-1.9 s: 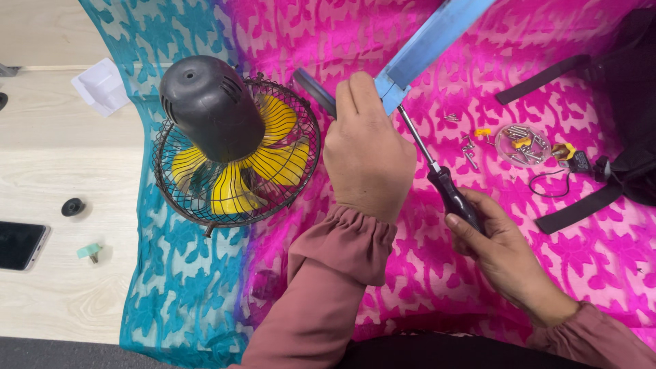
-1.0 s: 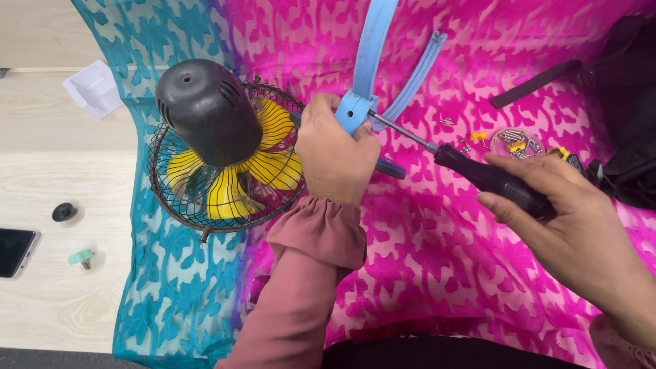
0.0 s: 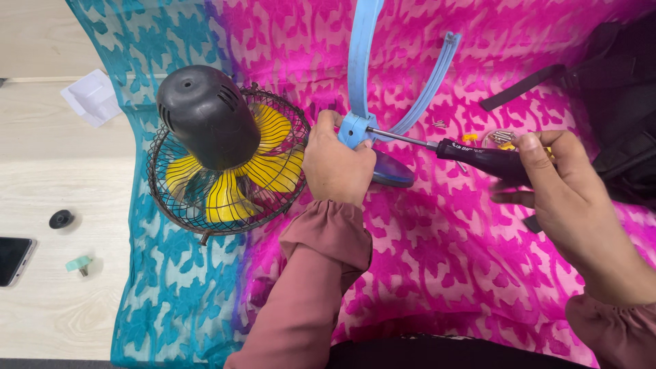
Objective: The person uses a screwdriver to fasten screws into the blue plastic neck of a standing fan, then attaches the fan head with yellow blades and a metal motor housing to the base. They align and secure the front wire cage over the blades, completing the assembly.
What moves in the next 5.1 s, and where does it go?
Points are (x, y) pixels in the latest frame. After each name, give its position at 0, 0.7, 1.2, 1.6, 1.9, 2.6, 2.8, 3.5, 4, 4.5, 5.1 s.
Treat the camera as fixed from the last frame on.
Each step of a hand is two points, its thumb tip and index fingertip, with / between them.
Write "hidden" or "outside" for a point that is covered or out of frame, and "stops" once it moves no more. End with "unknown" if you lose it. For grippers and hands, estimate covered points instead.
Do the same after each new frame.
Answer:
black-handled screwdriver: (459, 153) (462, 157) (461, 157) (460, 159) (459, 169) (455, 181) (456, 174) (450, 188) (447, 194) (444, 197) (451, 190)
right hand: (528, 141)/(516, 146) (521, 164)/(500, 146) (512, 160)/(516, 131) (500, 189)/(516, 134) (506, 170)/(498, 176) (488, 223)/(494, 196) (500, 168)/(477, 174) (481, 222)/(480, 208) (464, 232)/(473, 206) (481, 212)/(465, 214) (469, 225)/(476, 198)

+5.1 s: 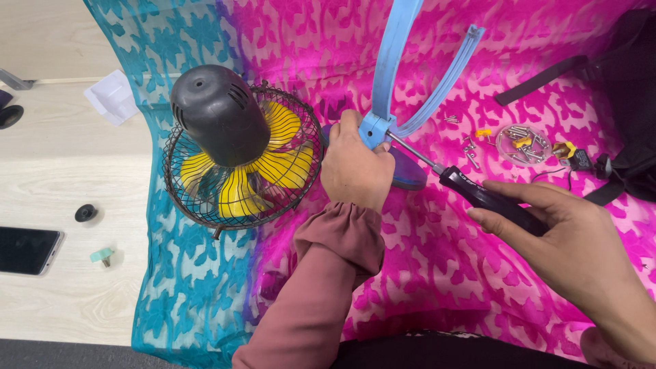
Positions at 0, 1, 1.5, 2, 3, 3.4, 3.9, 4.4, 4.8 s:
black-handled screwdriver: (465, 187) (469, 176) (476, 171) (472, 173) (460, 178) (461, 178) (460, 176) (458, 182) (463, 177)
right hand: (485, 223)/(492, 196) (500, 223)/(519, 186) (506, 201)/(518, 162) (498, 203)/(510, 174) (509, 184)/(486, 196) (483, 205)/(489, 177) (483, 208)/(486, 176) (496, 177)/(472, 207) (481, 211)/(482, 176)

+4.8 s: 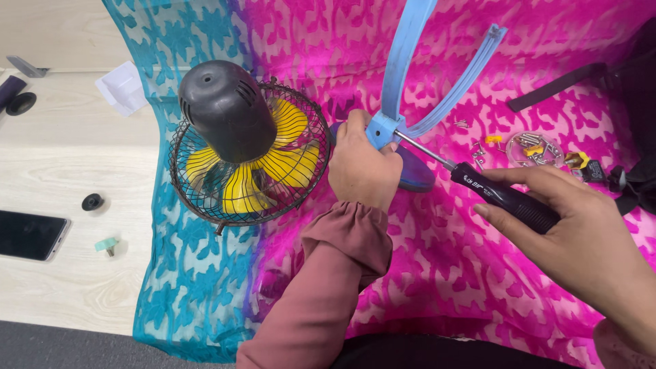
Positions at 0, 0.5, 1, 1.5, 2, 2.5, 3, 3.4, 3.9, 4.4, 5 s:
black-handled screwdriver: (475, 181) (468, 182) (468, 172) (469, 178) (463, 183) (576, 151) (601, 122) (626, 98) (619, 104) (604, 109) (581, 115)
blue fan stand with curved bracket: (385, 130) (388, 127) (385, 125) (390, 123) (386, 134) (406, 151) (439, 138) (447, 119) (448, 118) (443, 125) (436, 125)
left hand: (389, 147)/(367, 123) (389, 145)/(371, 121) (390, 139)/(364, 119) (394, 139)/(369, 111) (393, 146)/(364, 132) (404, 156)/(388, 151) (428, 145)/(423, 135) (422, 143)/(427, 115) (432, 136)/(428, 115) (428, 129)/(420, 121) (430, 122)/(413, 99)
right hand: (492, 216)/(494, 181) (485, 213)/(476, 183) (476, 198)/(477, 162) (477, 197)/(469, 184) (476, 198)/(467, 181) (567, 171)/(558, 182) (560, 151)/(566, 147) (575, 126)/(578, 134) (568, 131)/(577, 136) (554, 139)/(568, 135) (537, 153)/(548, 135)

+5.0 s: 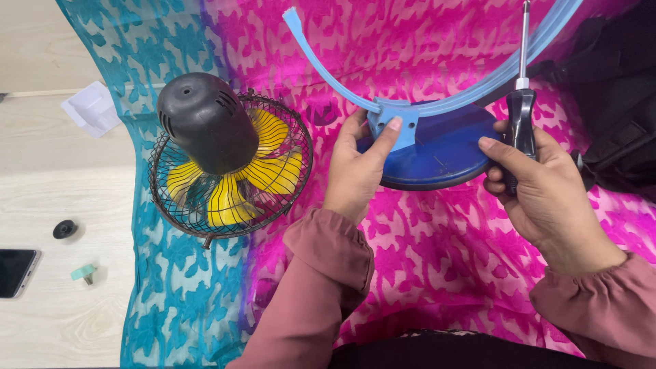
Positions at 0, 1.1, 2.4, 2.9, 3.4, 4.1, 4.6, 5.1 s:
black-handled screwdriver: (521, 108) (507, 161) (532, 132) stops
blue fan stand with curved bracket: (400, 126) (376, 166) (376, 168) (378, 170) (372, 174) stops
left hand: (393, 124)/(377, 105) (379, 174)/(348, 161) (377, 185)/(345, 158) (369, 172)/(356, 165) (360, 175)/(350, 168) (313, 207)/(324, 200) (177, 211)/(150, 219) (176, 180)/(161, 210)
right hand: (490, 144)/(498, 128) (501, 182)/(523, 169) (530, 155)/(568, 139) (544, 148)/(564, 134) (544, 151)/(553, 141) (502, 154)/(504, 150) (405, 150)/(404, 140) (323, 141)/(321, 133)

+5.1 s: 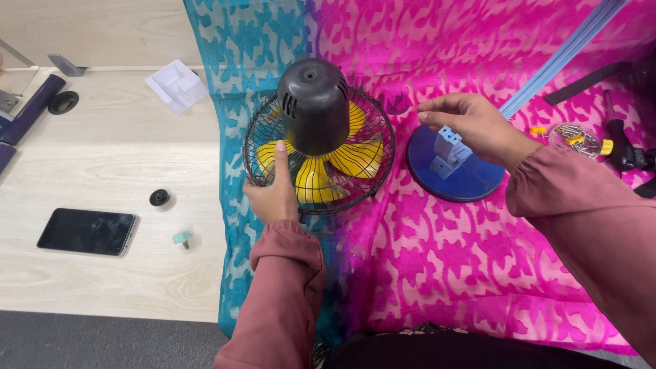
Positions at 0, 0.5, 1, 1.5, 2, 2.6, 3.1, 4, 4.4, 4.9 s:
caged fan head with yellow blades and motor: (319, 150) (322, 142) (372, 27) (481, 6) (441, 46) (403, 90) (395, 93) (446, 70) (453, 67) (426, 79)
black plastic motor cover: (314, 105) (326, 101) (426, 23) outside stops
left hand: (281, 147)/(254, 176) (289, 146)/(252, 162) (329, 57)/(283, 52) (419, 27)/(385, 32) (393, 61)/(364, 58) (363, 112)/(336, 120) (365, 111)/(331, 115) (454, 66)/(405, 29) (459, 73)/(413, 34) (414, 80)/(358, 65)
right hand: (426, 118)/(420, 110) (390, 140)/(400, 120) (482, 34)/outside (592, 7)/outside (531, 52)/(535, 8) (474, 89)/(474, 56) (465, 104)/(467, 77) (506, 87)/(517, 74) (496, 84)/(518, 67) (462, 110)/(504, 58)

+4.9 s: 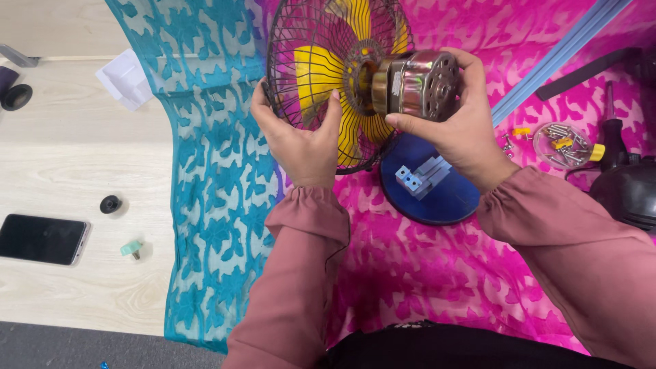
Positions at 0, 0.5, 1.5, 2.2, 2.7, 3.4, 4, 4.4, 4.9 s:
caged fan head with yellow blades and motor: (357, 82) (356, 87) (356, 88) (350, 101) (350, 101) (347, 104) (348, 107) (344, 102) (344, 99)
left hand: (333, 89)/(262, 76) (333, 106)/(264, 78) (331, 106)/(257, 72) (320, 117)/(274, 110) (312, 125)/(283, 125) (269, 159)/(242, 149) (318, 96)/(272, 71) (388, 118)/(335, 62) (388, 110)/(333, 58)
right hand: (394, 120)/(441, 56) (381, 133)/(429, 50) (380, 134)/(427, 65) (365, 118)/(407, 45) (362, 128)/(397, 48) (358, 128)/(392, 54) (354, 135)/(384, 63) (400, 121)/(423, 63) (615, 114)/(622, 113)

